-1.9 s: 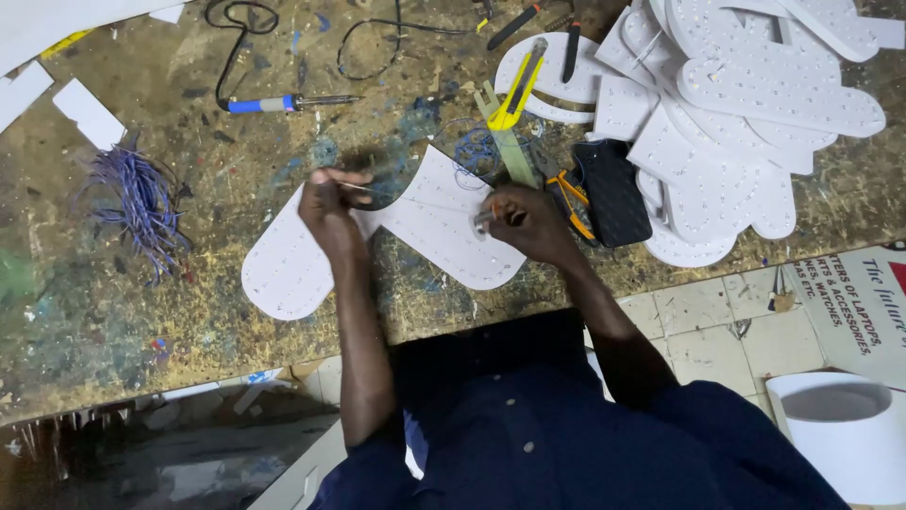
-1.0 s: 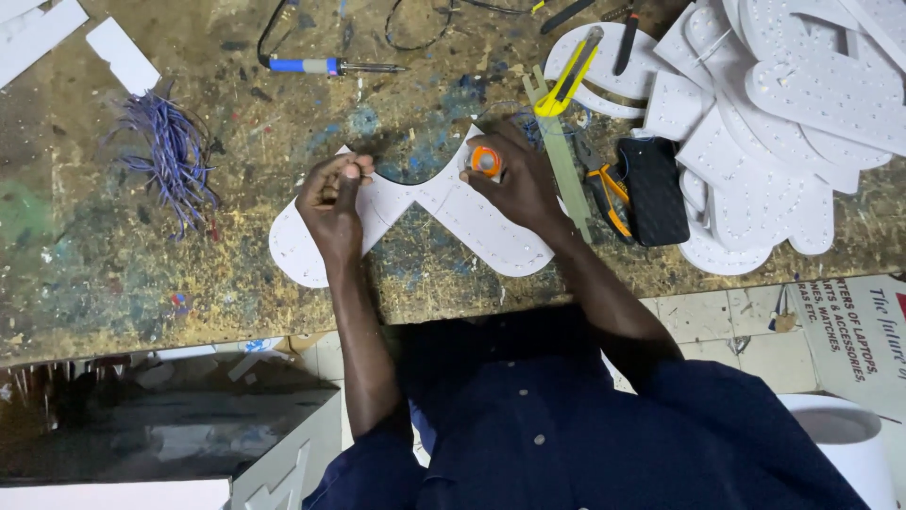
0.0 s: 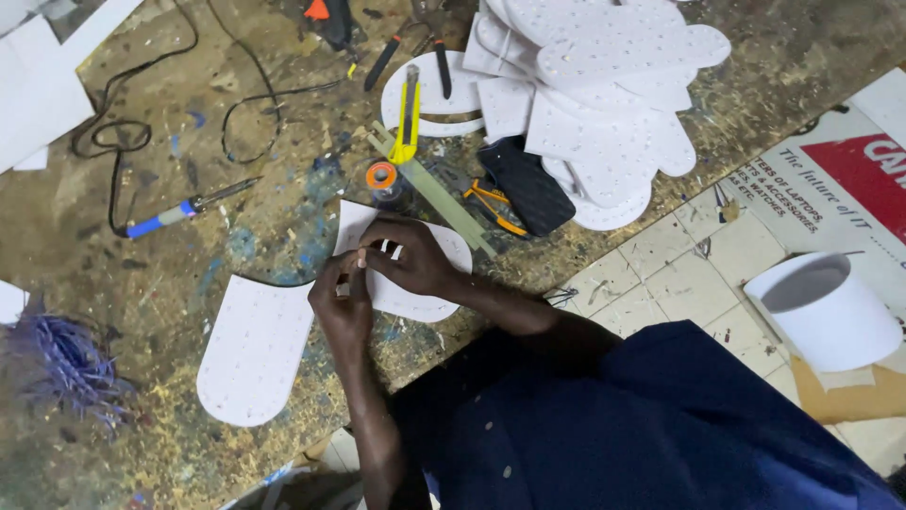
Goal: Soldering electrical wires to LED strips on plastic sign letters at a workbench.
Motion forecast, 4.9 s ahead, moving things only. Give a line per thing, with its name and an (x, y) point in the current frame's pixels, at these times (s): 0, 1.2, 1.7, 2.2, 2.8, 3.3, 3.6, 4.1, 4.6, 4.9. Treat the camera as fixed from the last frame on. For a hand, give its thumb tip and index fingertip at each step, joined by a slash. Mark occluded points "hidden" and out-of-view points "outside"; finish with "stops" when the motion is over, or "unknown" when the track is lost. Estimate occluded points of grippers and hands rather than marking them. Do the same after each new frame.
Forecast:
thin solder wire strand: (362, 252) (331, 248) (423, 220) (406, 229) (390, 242) (211, 333) (231, 315) (241, 334) (256, 327) (264, 313)
left hand: (357, 258)/(363, 250) (315, 250)/(324, 248) (409, 225)/(416, 226) (369, 234)/(375, 232) (385, 249)/(389, 248) (244, 319)/(249, 309) (247, 318)/(253, 311) (242, 317)/(228, 310) (252, 317)/(240, 304) (258, 310)/(246, 300)
right hand: (361, 253)/(356, 247) (422, 173)/(422, 168) (419, 205)/(414, 202) (476, 190)/(475, 194) (417, 224)/(407, 224) (263, 280)/(255, 281) (271, 275)/(262, 271) (298, 288)/(291, 289) (315, 298)/(306, 290) (323, 287)/(320, 278)

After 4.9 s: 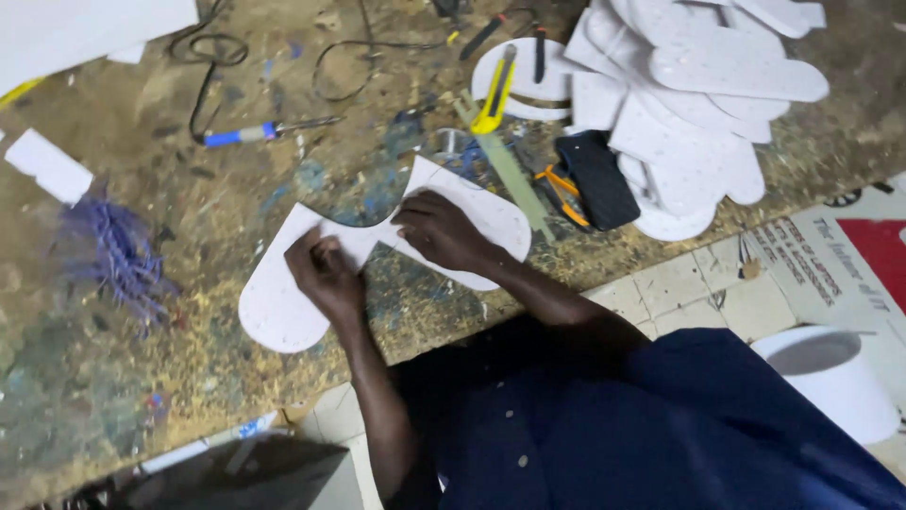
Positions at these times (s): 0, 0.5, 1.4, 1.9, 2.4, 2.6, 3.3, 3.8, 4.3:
white LED letter m: hidden hidden outside (578, 25) outside outside outside outside outside
white LED letter r: hidden hidden (739, 64) (701, 36) outside outside outside outside outside
thin solder wire strand: (354, 234) (401, 226) stops
left hand: (328, 239)/(317, 228) (349, 230)/(340, 222) (635, 64)/(624, 63) (509, 114)/(509, 104) (498, 104)/(497, 81) (458, 112)/(457, 87) (373, 138)/(373, 110) (445, 129)/(439, 100) (453, 131)/(451, 101)
right hand: (395, 231)/(393, 222) (446, 211)/(441, 203) (649, 110)/(669, 66) (664, 93)/(695, 38) (730, 64)/(754, 32) (803, 54)/(790, 36) (674, 119)/(700, 76) (678, 63)/(721, 8) (771, 8)/outside

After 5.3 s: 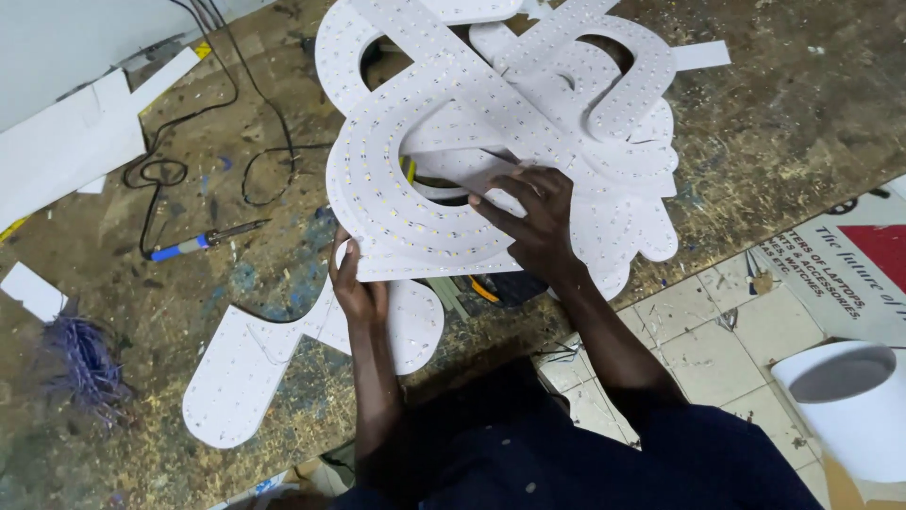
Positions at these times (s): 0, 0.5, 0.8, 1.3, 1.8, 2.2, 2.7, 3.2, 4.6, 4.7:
white LED letter m: (347, 88) (337, 118) (342, 116) (360, 113) (282, 147) (199, 129) (221, 115) (361, 161) (202, 363) (208, 385)
white LED letter h: (587, 50) (587, 50) (587, 50) (587, 50) (587, 50) (631, 41) (683, 33) (341, 166) (165, 355) (173, 376)
white LED letter d: (439, 142) (427, 157) (431, 155) (434, 153) (497, 127) (524, 133) stops
left hand: (349, 239)/(347, 207) (341, 251)/(345, 220) (348, 250)/(346, 217) (359, 246)/(355, 219) (279, 244)/(263, 231) (217, 251)/(185, 246) (268, 232)/(251, 217) (346, 260)/(330, 232) (220, 474)/(201, 445) (223, 484)/(207, 448)
right hand: (500, 215)/(471, 201) (481, 235)/(446, 225) (477, 242)/(443, 226) (478, 260)/(462, 210) (539, 274)/(516, 186) (594, 90)/(652, 53) (657, 35)/outside (440, 195)/(428, 161) (379, 331)/(371, 307) (356, 328)/(349, 293)

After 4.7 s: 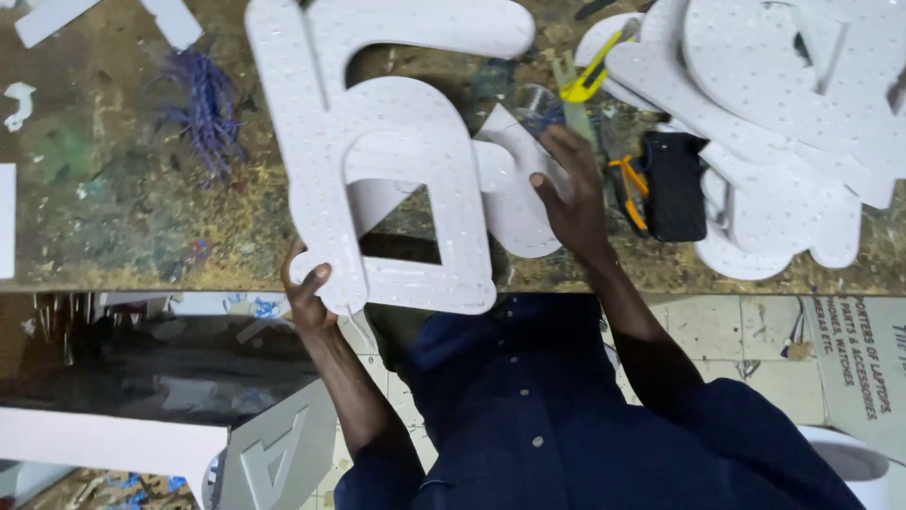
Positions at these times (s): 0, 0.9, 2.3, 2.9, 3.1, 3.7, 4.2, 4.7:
white LED letter m: (382, 156) (391, 174) (390, 181) stops
white LED letter h: (340, 135) (369, 150) stops
thin solder wire strand: hidden hidden (555, 100) (537, 111) (517, 151) (494, 150) (510, 133) (490, 134)
left hand: (327, 265)/(316, 228) (304, 158)/(285, 125) (446, 122)/(428, 82) (526, 153)/(550, 154) (521, 165)/(545, 162) (498, 179)/(500, 166) (490, 154)/(490, 158) (417, 143)/(438, 146)
right hand: (534, 173)/(543, 135) (486, 205)/(507, 155) (608, 95)/(602, 98) (550, 128)/(531, 112) (542, 124)/(533, 126) (511, 144)/(499, 141) (496, 161)/(488, 171) (496, 154)/(477, 155)

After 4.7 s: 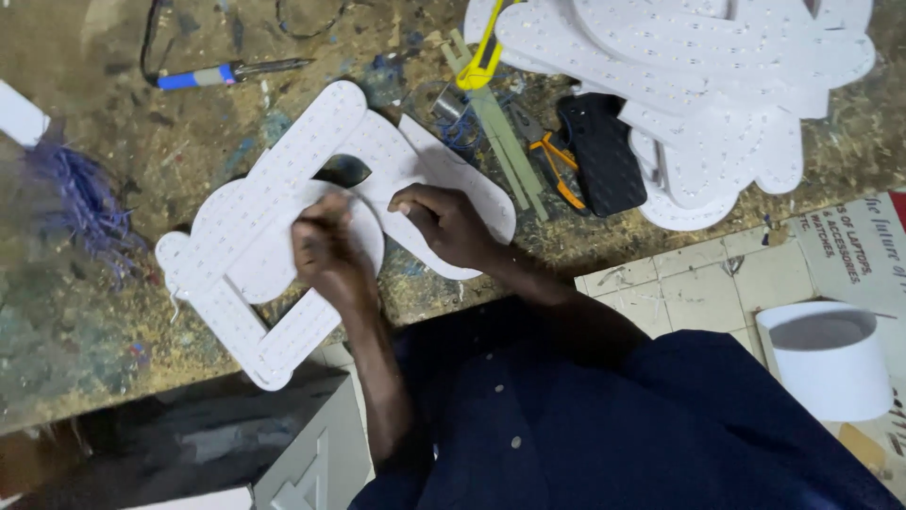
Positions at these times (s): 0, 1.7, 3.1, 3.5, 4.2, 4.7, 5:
blue soldering iron: (226, 74) hidden (394, 67) (393, 72) (396, 97) (386, 129) (383, 133)
white LED letter h: (276, 191) (276, 191) (277, 222) (277, 228) (264, 215) stops
thin solder wire strand: (371, 210) (385, 220) (377, 216) (368, 231) (371, 222) stops
left hand: (307, 224)/(335, 211) (329, 249)/(336, 236) (310, 223)/(308, 206) (315, 235)/(307, 214) (293, 230)/(304, 228) (314, 228)/(319, 229) (313, 229)/(318, 228)

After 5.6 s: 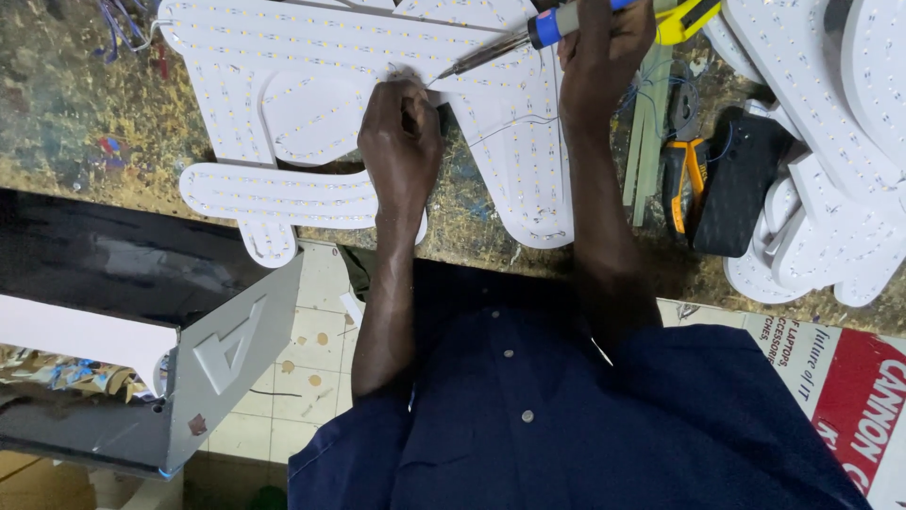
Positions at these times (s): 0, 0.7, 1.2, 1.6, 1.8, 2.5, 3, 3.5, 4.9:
blue soldering iron: (552, 25) (553, 27) (554, 26) (557, 25) (557, 25) (554, 24) (554, 23) (575, 18) (571, 22)
left hand: (419, 99)/(424, 97) (417, 97)/(423, 94) (419, 96)/(424, 98) (416, 93)/(420, 90) (417, 93)/(423, 92) (417, 92)/(423, 92) (419, 92)/(424, 93) (411, 94)/(422, 79) (426, 76)/(433, 75)
right hand: outside outside outside outside outside/(589, 5) outside/(594, 23) outside/(593, 26) outside/(620, 34) outside/(613, 19)

